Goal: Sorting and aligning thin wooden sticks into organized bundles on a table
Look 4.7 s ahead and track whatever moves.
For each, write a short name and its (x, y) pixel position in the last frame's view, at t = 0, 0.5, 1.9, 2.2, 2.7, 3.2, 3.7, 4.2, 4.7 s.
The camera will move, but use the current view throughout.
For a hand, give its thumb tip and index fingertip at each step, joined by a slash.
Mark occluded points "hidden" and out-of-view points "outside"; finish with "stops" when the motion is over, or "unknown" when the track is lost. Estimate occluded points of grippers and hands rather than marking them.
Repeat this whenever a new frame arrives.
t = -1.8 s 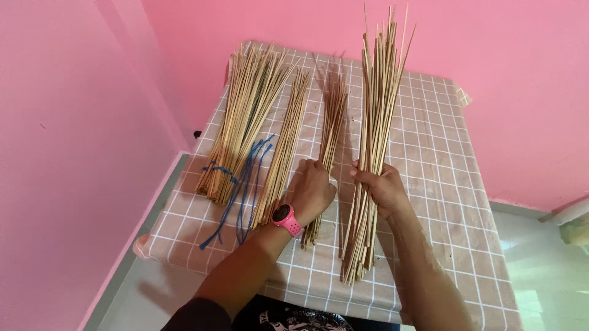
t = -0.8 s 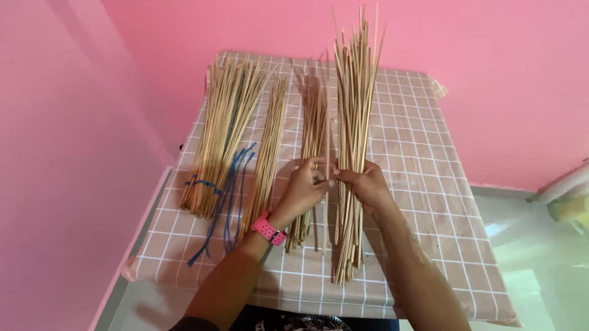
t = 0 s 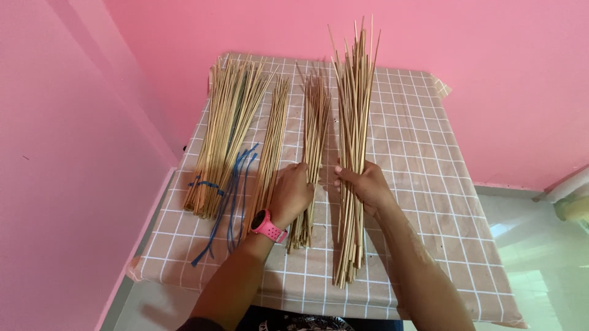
large bundle of wooden sticks: (353, 161) (356, 161) (374, 170) (386, 168) stops
thin wooden stick: hidden hidden hidden hidden hidden (364, 168) (351, 161) (353, 169) hidden
left hand: (313, 186)/(309, 172) (318, 184)/(306, 154) (354, 177)/(349, 168) (352, 185)/(347, 174) (368, 187)/(362, 185) (366, 187)/(361, 188) (353, 176)/(350, 177) (349, 181)/(346, 178) (357, 196)/(351, 184)
right hand: (335, 167)/(340, 168) (336, 167)/(341, 163) (355, 166)/(359, 163) (373, 166)/(376, 161) (364, 167)/(367, 160) (366, 165)/(371, 157) stops

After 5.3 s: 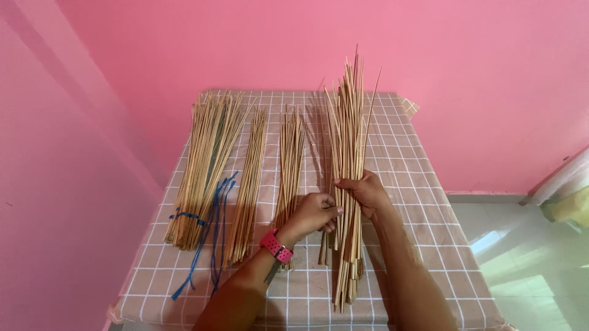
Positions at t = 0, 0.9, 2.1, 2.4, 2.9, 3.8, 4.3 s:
thin wooden stick: hidden hidden (337, 174) (327, 170) (328, 185) hidden hidden
left hand: (341, 208)/(336, 208) (327, 201)/(326, 202) (339, 209)/(336, 207) (334, 200)/(329, 200) (333, 211)/(328, 214) (343, 212)/(342, 211) (332, 202)/(332, 202)

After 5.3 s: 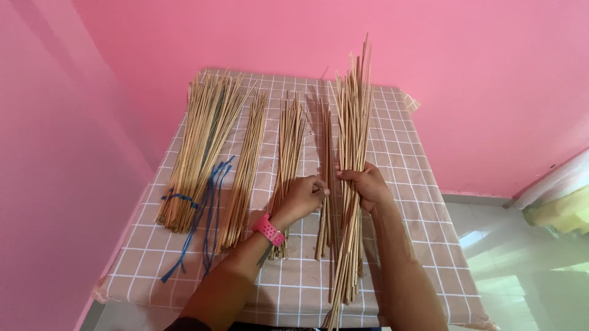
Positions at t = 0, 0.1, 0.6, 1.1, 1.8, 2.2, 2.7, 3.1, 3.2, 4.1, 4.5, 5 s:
thin wooden stick: hidden hidden (329, 156) (312, 153) (326, 170) hidden hidden hidden hidden hidden hidden hidden
left hand: (327, 190)/(326, 185) (334, 193)/(335, 191) (340, 197)/(336, 196) (311, 169)/(315, 165) (324, 187)/(320, 182) (328, 189)/(326, 186) (341, 204)/(339, 204) (341, 204)/(339, 200) (341, 200)/(339, 196) (332, 209)/(330, 217) (336, 201)/(336, 209) (345, 204)/(342, 204)

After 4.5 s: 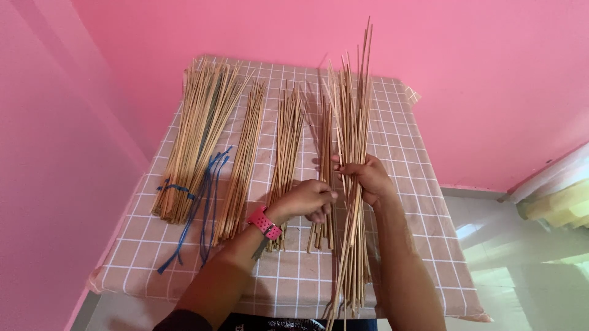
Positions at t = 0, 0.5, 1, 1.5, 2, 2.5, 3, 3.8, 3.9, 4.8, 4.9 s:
thin wooden stick: hidden (338, 164) (325, 165) (323, 170) hidden hidden hidden hidden hidden hidden hidden
left hand: (335, 194)/(335, 203) (344, 198)/(341, 197) (324, 178)/(323, 172) (322, 178)/(321, 169) (330, 180)/(330, 175) (328, 198)/(322, 189) (347, 198)/(343, 192) (325, 184)/(324, 176) (325, 188)/(324, 179) (345, 196)/(344, 195) (345, 196)/(342, 195)
right hand: (339, 172)/(342, 156) (336, 171)/(340, 155) (339, 170)/(343, 152) (343, 168)/(349, 151) (342, 165)/(347, 150) (335, 174)/(336, 165) (337, 163)/(341, 155) (344, 160)/(348, 154) stops

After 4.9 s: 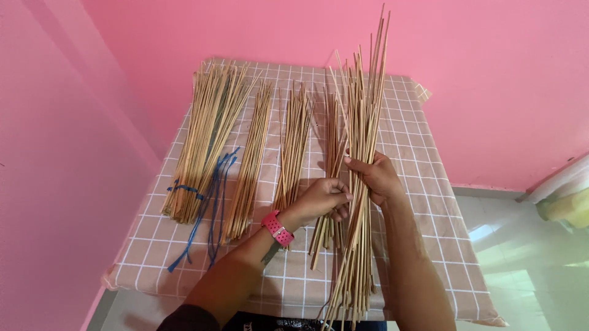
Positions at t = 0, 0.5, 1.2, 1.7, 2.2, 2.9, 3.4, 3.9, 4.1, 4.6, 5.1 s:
thin wooden stick: hidden (334, 153) (332, 168) hidden hidden hidden hidden hidden hidden hidden hidden
left hand: (351, 196)/(348, 195) (333, 174)/(330, 170) (328, 184)/(326, 176) (338, 195)/(331, 190) (349, 193)/(351, 191) (349, 189)/(345, 187) (334, 187)/(332, 189) (339, 198)/(329, 207) (349, 201)/(326, 186) (345, 216)/(328, 190) (354, 195)/(350, 194)
right hand: (346, 159)/(351, 153) (347, 158)/(353, 156) (349, 167)/(356, 158) (336, 174)/(339, 165) (346, 159)/(350, 157) (342, 169)/(343, 150) (346, 164)/(347, 150) (345, 165)/(348, 150) (346, 164)/(348, 150) (345, 165)/(348, 152) (343, 160)/(348, 155)

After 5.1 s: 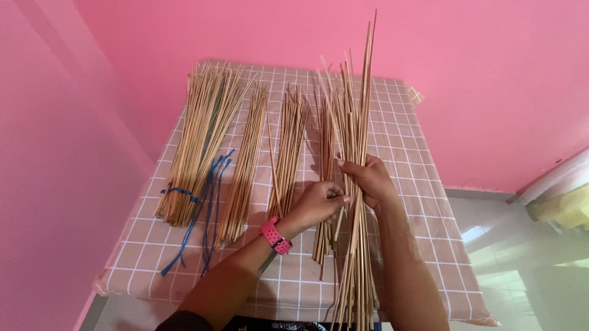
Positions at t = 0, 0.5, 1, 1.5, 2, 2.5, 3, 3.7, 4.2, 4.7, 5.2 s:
thin wooden stick: (343, 170) (335, 169) (328, 176) hidden hidden hidden hidden hidden hidden hidden hidden
left hand: (349, 197)/(345, 196) (337, 189)/(334, 190) (333, 208)/(330, 218) (299, 181)/(292, 193) (280, 170)/(275, 171) (279, 175)/(277, 174) (321, 182)/(325, 183) (339, 190)/(336, 188) (325, 179)/(325, 175) (330, 191)/(328, 181) (338, 211)/(331, 178)

